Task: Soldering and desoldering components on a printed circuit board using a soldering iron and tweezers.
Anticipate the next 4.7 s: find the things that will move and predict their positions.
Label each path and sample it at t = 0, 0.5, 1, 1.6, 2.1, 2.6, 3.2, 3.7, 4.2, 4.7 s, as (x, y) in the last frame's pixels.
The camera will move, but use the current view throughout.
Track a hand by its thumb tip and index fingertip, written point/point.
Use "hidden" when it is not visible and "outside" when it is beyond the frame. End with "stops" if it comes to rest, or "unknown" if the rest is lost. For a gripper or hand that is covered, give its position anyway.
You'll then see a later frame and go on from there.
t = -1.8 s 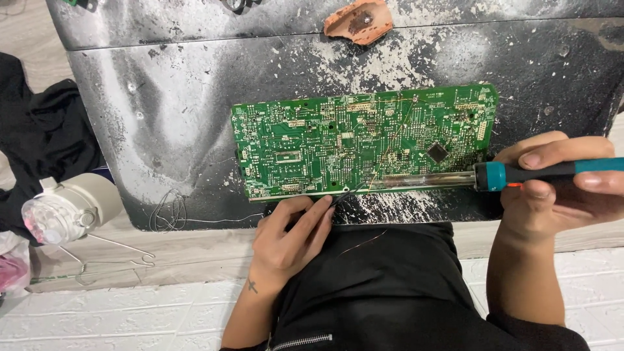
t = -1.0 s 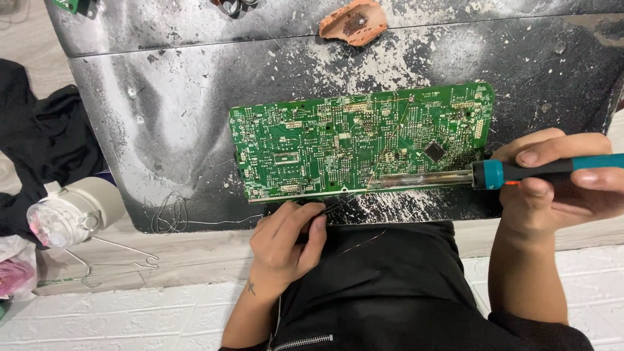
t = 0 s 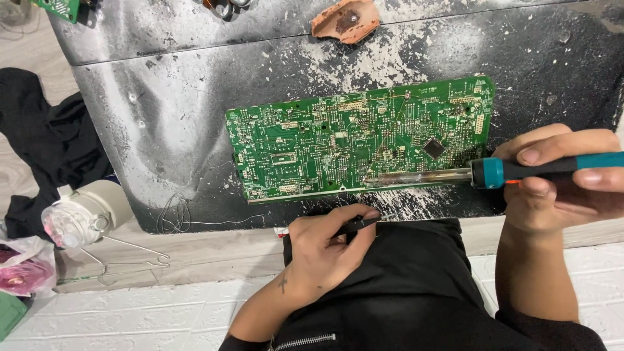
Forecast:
black tweezers: (355, 225) (329, 221) (329, 216) (334, 215) (341, 201) (340, 202) (340, 204) (340, 204) stops
left hand: (368, 219)/(372, 211) (331, 232)/(324, 216) (324, 226)/(324, 224) (329, 228)/(330, 214) (338, 215)/(338, 209) (336, 215)/(337, 211) (337, 218)/(337, 213) (337, 217)/(337, 213) (336, 213)/(336, 210) (335, 211)/(335, 209)
right hand: (539, 178)/(586, 174) (544, 175)/(593, 173) (543, 173)/(574, 171) (553, 178)/(585, 173) (547, 171)/(566, 168) (545, 173)/(572, 164) (533, 173)/(573, 171) (536, 168)/(535, 180) (536, 172)/(567, 168) (537, 174)/(545, 170)

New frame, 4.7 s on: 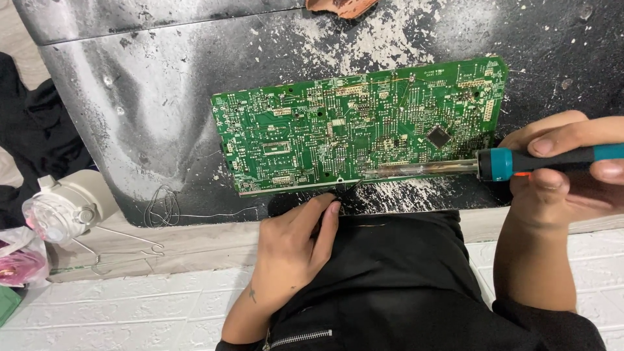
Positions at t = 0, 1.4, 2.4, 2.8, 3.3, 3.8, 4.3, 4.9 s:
teal and black soldering iron: (495, 164) (499, 162) (496, 159) (496, 158) (512, 160) (499, 182) (495, 181) (494, 183)
right hand: (557, 169)/(563, 163) (563, 169)/(603, 160) (555, 162)/(599, 154) (550, 157)/(596, 150) (573, 159)/(599, 143) (540, 189)/(604, 183) (536, 189)/(599, 188) (534, 191)/(596, 191)

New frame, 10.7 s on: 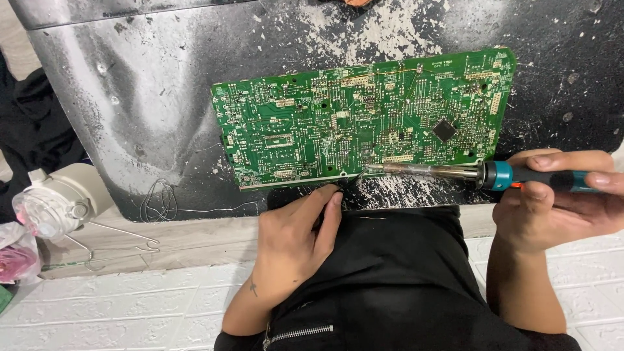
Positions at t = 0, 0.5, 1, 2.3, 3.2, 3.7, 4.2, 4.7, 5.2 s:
teal and black soldering iron: (496, 175) (527, 142) (486, 95) (477, 97) (475, 96) (477, 96) (486, 94) (475, 97) (478, 98)
right hand: (542, 184)/(594, 180) (585, 135)/(575, 120) (523, 64)/(561, 4) (513, 64)/(556, 17) (515, 66)/(558, 19) (514, 66)/(556, 20) (531, 63)/(568, 16) (515, 69)/(560, 23) (519, 69)/(560, 25)

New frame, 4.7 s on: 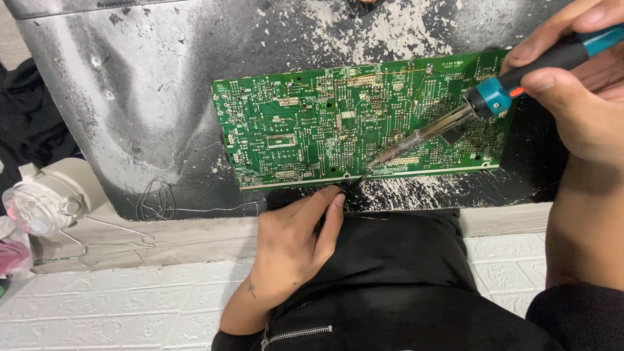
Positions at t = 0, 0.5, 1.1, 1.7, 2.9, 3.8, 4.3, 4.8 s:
teal and black soldering iron: (488, 98) (492, 99) (497, 98) (502, 100) stops
right hand: (532, 70)/(584, 23) (536, 70)/(584, 25) (542, 71)/(588, 20) (552, 71)/(593, 24) (550, 72)/(593, 28) (559, 70)/(597, 25) (552, 75)/(596, 30) (551, 74)/(595, 30)

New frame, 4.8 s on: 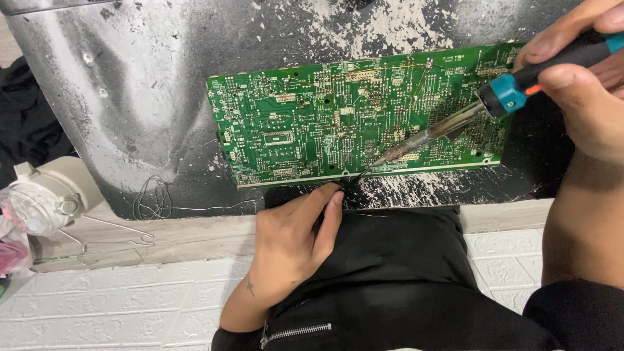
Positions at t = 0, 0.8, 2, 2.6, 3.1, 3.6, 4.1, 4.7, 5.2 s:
teal and black soldering iron: (503, 96) (502, 96) outside outside outside outside outside outside outside
black tweezers: (341, 185) (342, 185) (345, 194) (343, 204) (341, 209) (342, 208) (341, 205) stops
left hand: (337, 197)/(337, 194) (336, 198)/(338, 195) (340, 209)/(342, 204) (337, 220)/(339, 213) (335, 226)/(338, 220) (338, 227)/(340, 220) (336, 223)/(339, 219) (337, 217)/(339, 212) (336, 218)/(337, 209)
right hand: (555, 67)/(601, 21) (553, 69)/(599, 23) outside outside unknown

